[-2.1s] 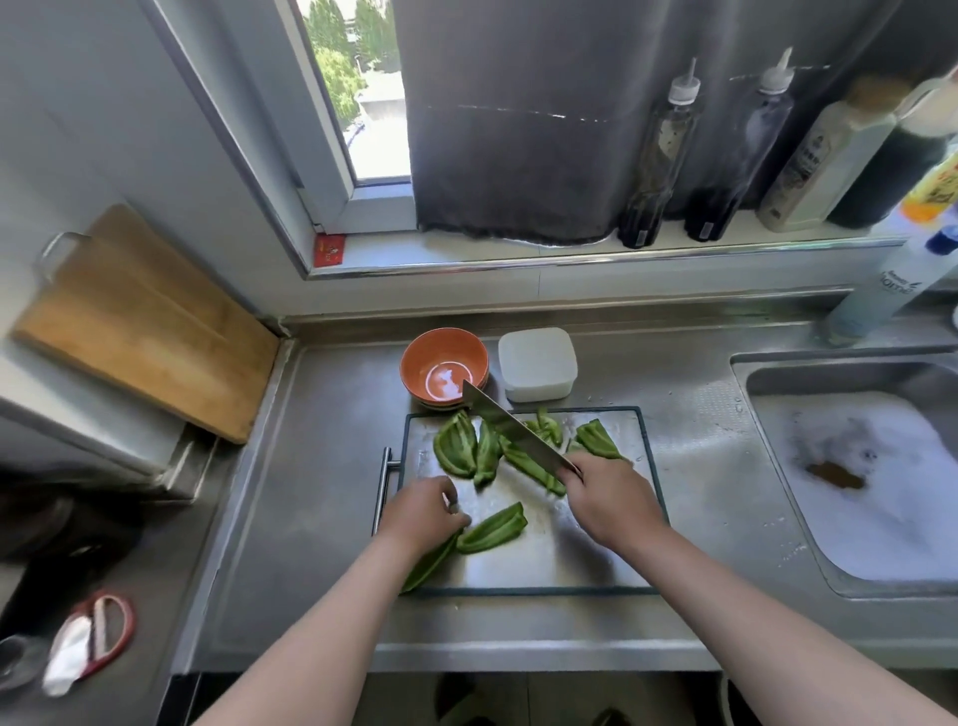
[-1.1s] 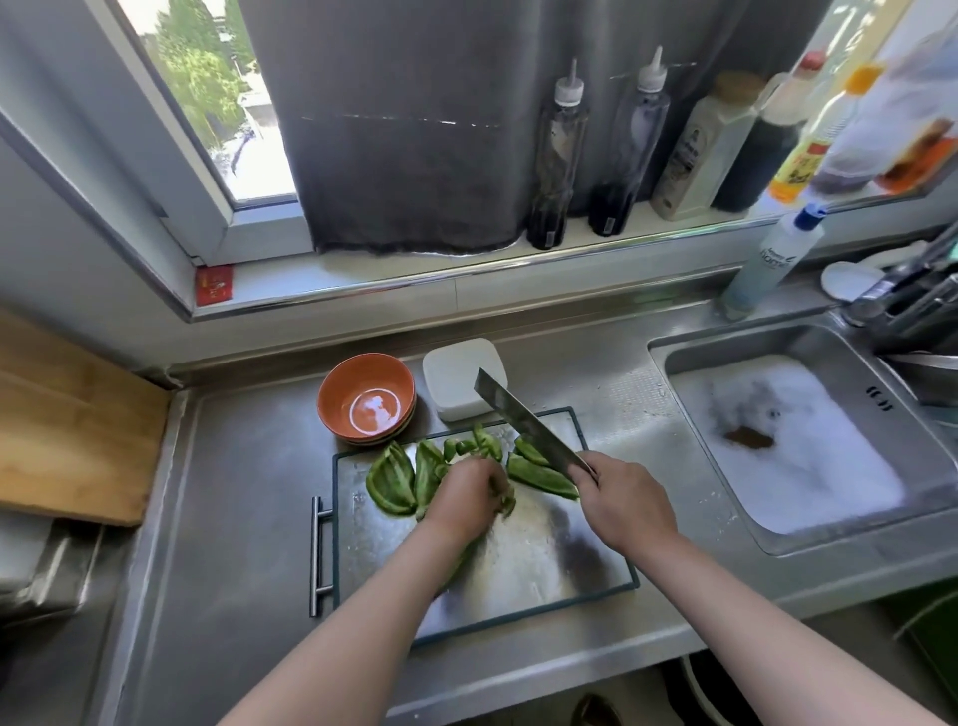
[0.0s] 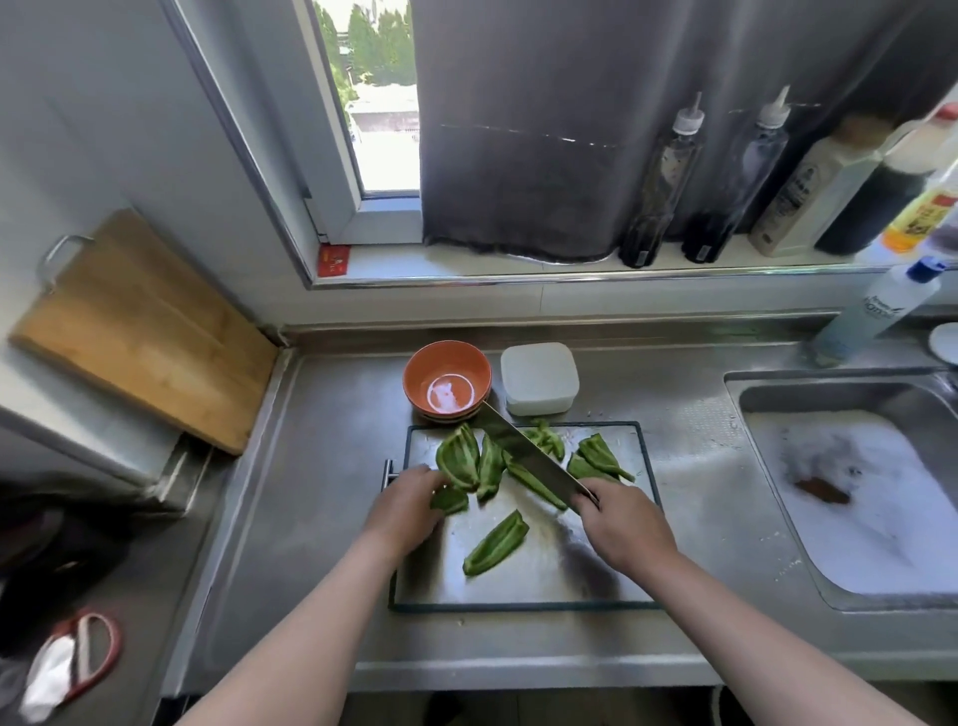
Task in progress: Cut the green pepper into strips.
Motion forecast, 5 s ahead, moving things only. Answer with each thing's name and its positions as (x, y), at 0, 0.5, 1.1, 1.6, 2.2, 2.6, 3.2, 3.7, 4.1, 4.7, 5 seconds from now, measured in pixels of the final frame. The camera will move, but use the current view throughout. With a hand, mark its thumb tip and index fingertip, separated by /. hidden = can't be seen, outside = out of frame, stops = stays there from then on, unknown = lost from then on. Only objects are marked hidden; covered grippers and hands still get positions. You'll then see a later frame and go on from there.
kitchen knife: (539, 461) (585, 403) (599, 380) (586, 391) (622, 402) (630, 429) (617, 424) (616, 425) (609, 430) (588, 458) (624, 468)
flat green pepper piece: (536, 482) (536, 482) (536, 482) (536, 482) (536, 482) (543, 493) (554, 510) (496, 486) stops
broad green pepper piece: (600, 454) (600, 454) (600, 454) (600, 454) (600, 454) (600, 454) (600, 454) (600, 454) (600, 454) (600, 454) (580, 476)
narrow green pepper piece: (588, 472) (588, 472) (588, 472) (588, 472) (588, 472) (612, 483) (559, 493) (514, 500) hidden hidden hidden
left hand: (439, 510)/(451, 484) (514, 425)/(527, 411) (525, 422)/(552, 412) (523, 419)/(535, 419) (572, 447)/(586, 431) (581, 501)/(601, 487) (549, 509)/(562, 497) (565, 446)/(568, 438) (551, 474)/(555, 458) (517, 518)/(532, 495) (558, 512)/(575, 506)
right hand: (579, 491)/(581, 515) (615, 443)/(611, 460) (634, 415)/(626, 425) (618, 425)/(609, 432) (655, 437)/(646, 443) (662, 464)/(656, 476) (653, 456)/(648, 470) (648, 459)/(642, 474) (642, 462)/(639, 481) (621, 496)/(620, 520) (655, 508)/(647, 518)

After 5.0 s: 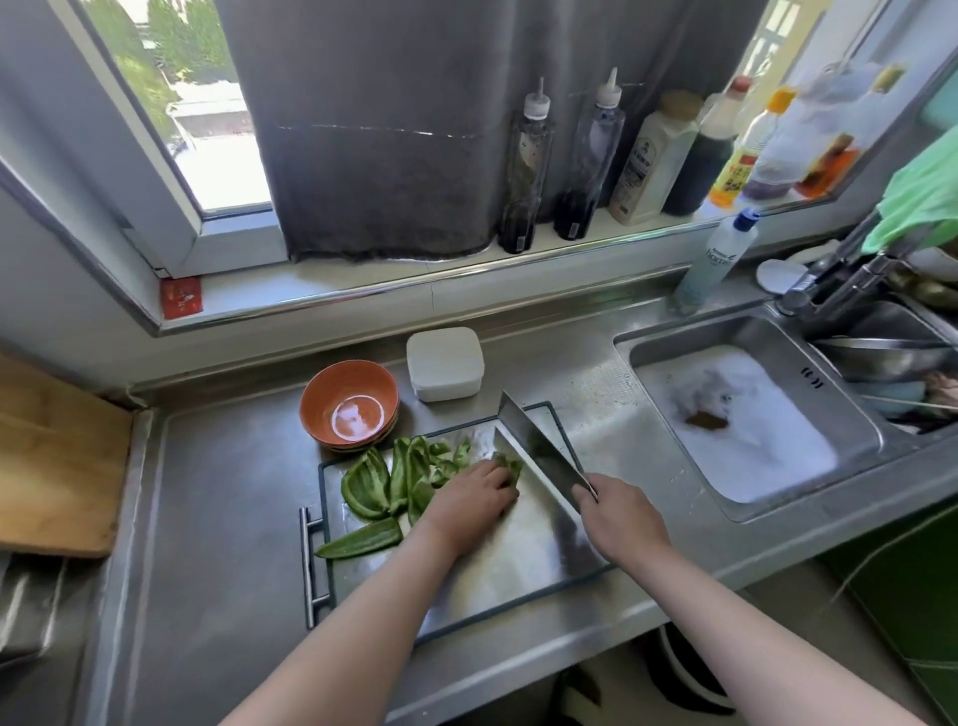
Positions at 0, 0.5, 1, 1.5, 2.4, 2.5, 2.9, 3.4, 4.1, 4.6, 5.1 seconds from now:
kitchen knife: (546, 452) (558, 440) (565, 426) (532, 454) (533, 470) (534, 470) (531, 469) (533, 469) (524, 440) (523, 453) (523, 466)
broad green pepper piece: (507, 469) (512, 492) (515, 492) (526, 495) (523, 503) (524, 503) (524, 505) (528, 507) (521, 499) stops
left hand: (495, 511)/(509, 499) (524, 494)/(533, 486) (515, 499)/(527, 483) (515, 516)/(533, 493) (543, 503)/(537, 491) (542, 501)/(538, 490) (545, 499)/(539, 492) (541, 501)/(536, 490) (539, 502)/(532, 491) (533, 497)/(527, 489) (537, 494)/(536, 483)
right hand: (582, 482)/(577, 493) (598, 462)/(602, 481) (603, 450)/(614, 472) (573, 476)/(566, 484) (584, 502)/(574, 497) (590, 505)/(576, 501) (595, 523)/(575, 503) (582, 509)/(577, 505) (558, 469)/(556, 475) (567, 481)/(561, 482) (578, 503)/(568, 495)

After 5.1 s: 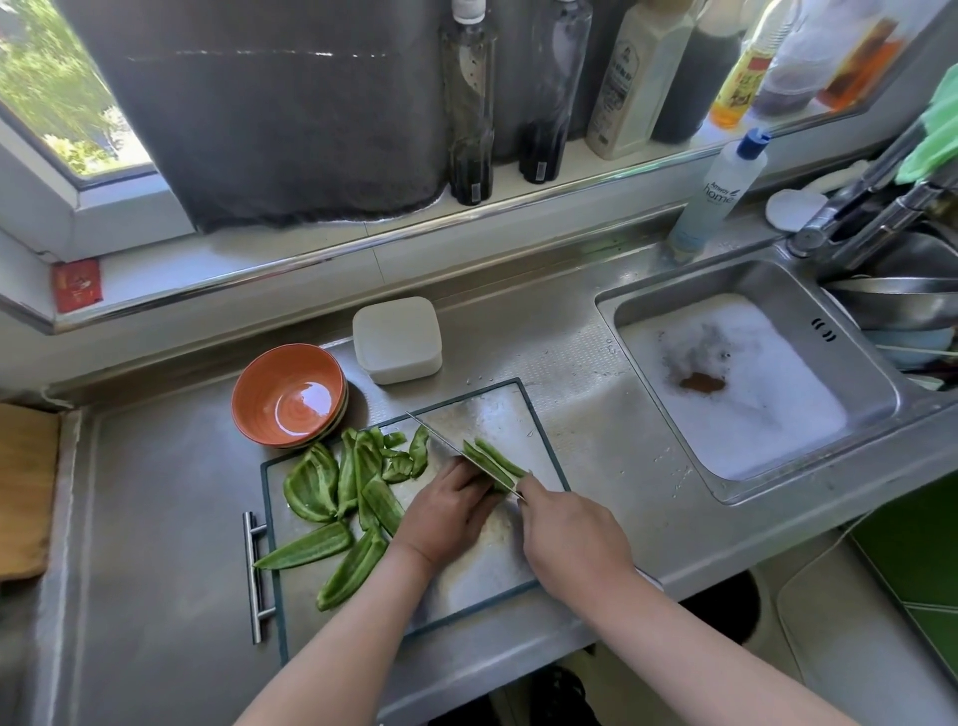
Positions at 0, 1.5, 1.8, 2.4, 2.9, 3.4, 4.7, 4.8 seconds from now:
kitchen knife: (477, 466) (469, 448) (473, 438) (467, 468) (491, 472) (491, 466) (474, 440) (468, 445)
left hand: (500, 490)/(499, 476) (497, 489)/(494, 482) (499, 490)/(495, 485) (495, 494)/(494, 479) (500, 490)/(497, 484) (498, 493)/(491, 491) stops
right hand: (539, 507)/(529, 496) (516, 479)/(521, 485) (516, 472)/(521, 481) (530, 505)/(520, 490) (543, 511)/(544, 515) (541, 502)/(544, 512) (524, 477)/(522, 481) (521, 475)/(522, 480)

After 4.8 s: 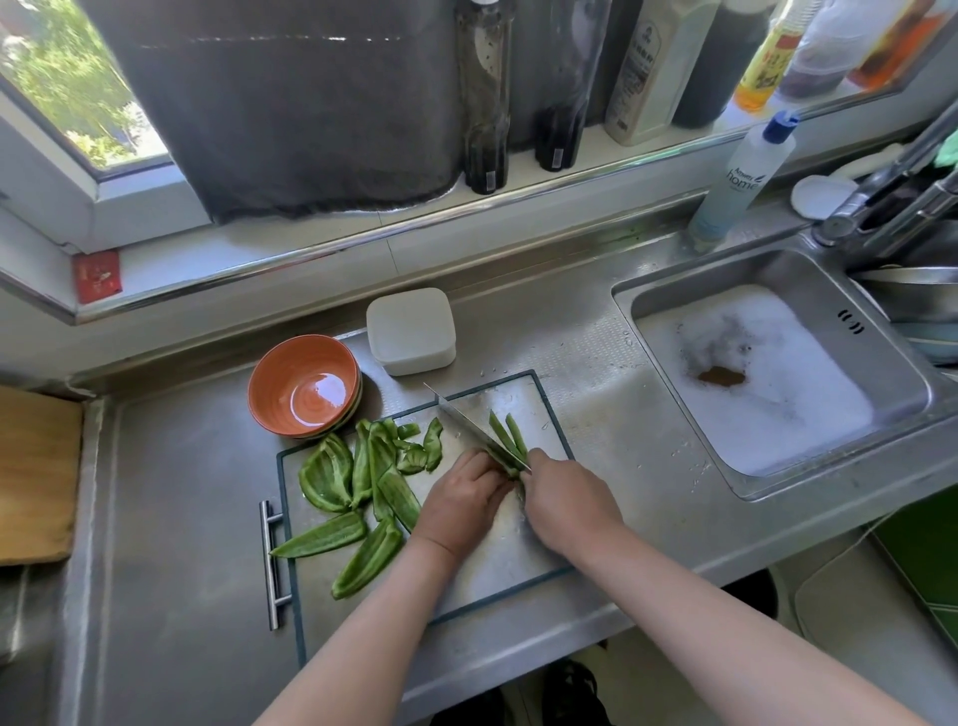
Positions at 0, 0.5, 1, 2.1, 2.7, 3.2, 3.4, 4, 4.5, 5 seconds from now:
kitchen knife: (482, 437) (490, 459) (483, 447) (542, 385) (541, 385) (505, 433) (501, 439) (489, 462) (491, 466) (498, 457)
bunch of green pepper strips: (509, 434) (509, 434) (509, 434) (520, 444) (517, 413) (507, 410) stops
left hand: (511, 474)/(502, 482) (509, 476)/(506, 473) (450, 455)/(445, 463) (489, 440)/(494, 434) (503, 410)/(508, 393) (499, 492)/(498, 481) (503, 485)/(501, 478) (502, 485)/(513, 473) stops
right hand: (536, 468)/(537, 473) (551, 496)/(546, 491) (548, 466)/(542, 456) (581, 426)/(589, 437) (574, 426)/(581, 437) (548, 457)/(546, 456) (542, 463)/(541, 464) (547, 489)/(546, 485) (560, 505)/(548, 488) (545, 486)/(548, 492)

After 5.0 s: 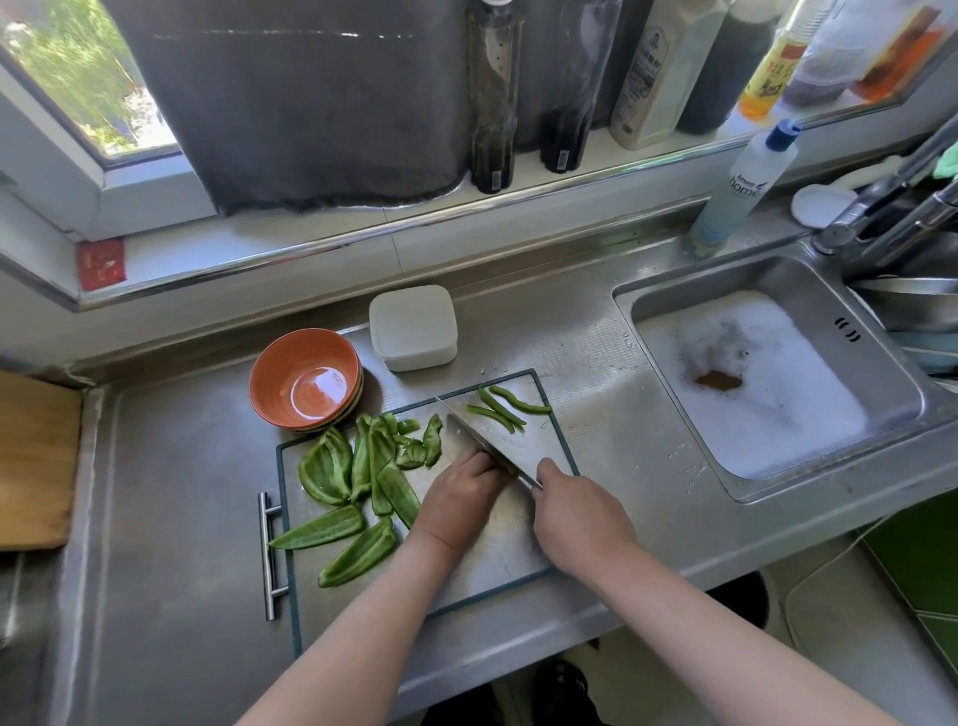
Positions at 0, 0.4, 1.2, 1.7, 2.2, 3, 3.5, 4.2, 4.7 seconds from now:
kitchen knife: (497, 454) (488, 438) (479, 459) (491, 466) (478, 456) (476, 428) (489, 434) (492, 452) (493, 441)
right hand: (543, 483)/(546, 489) (538, 476)/(541, 484) (537, 497)/(535, 491) (555, 504)/(549, 496) (542, 497)/(535, 489) (522, 463)/(527, 473) (530, 466)/(539, 478) (543, 490)/(545, 493) (540, 481)/(546, 488)

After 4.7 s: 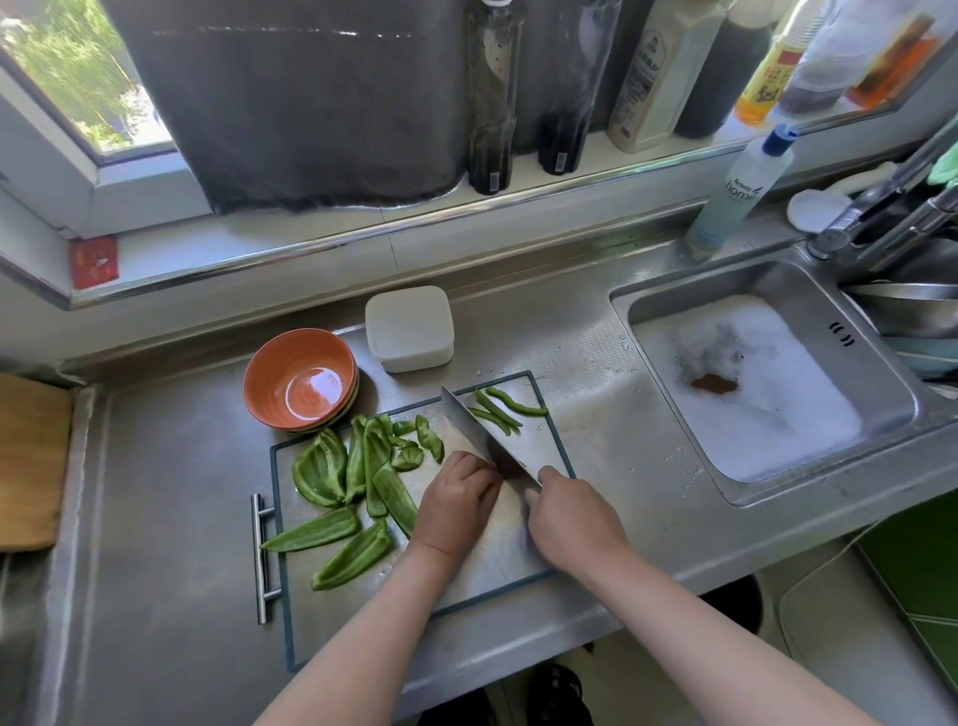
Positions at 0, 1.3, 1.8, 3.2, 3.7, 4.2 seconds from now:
kitchen knife: (489, 443) (541, 374) (481, 376) (513, 449) (527, 431) (586, 374)
small curled green pepper piece: (430, 439) (430, 439) (430, 439) (480, 485) (513, 459) (547, 431)
left hand: (499, 476)/(497, 481) (507, 427)/(512, 415) (384, 423)/(405, 397) (482, 496)/(475, 475) (496, 480)/(499, 486) (556, 447)/(566, 439)
right hand: (536, 484)/(542, 490) (579, 400)/(589, 410) (529, 405)/(535, 410) (556, 483)/(566, 493) (571, 462)/(583, 473) (627, 417)/(636, 431)

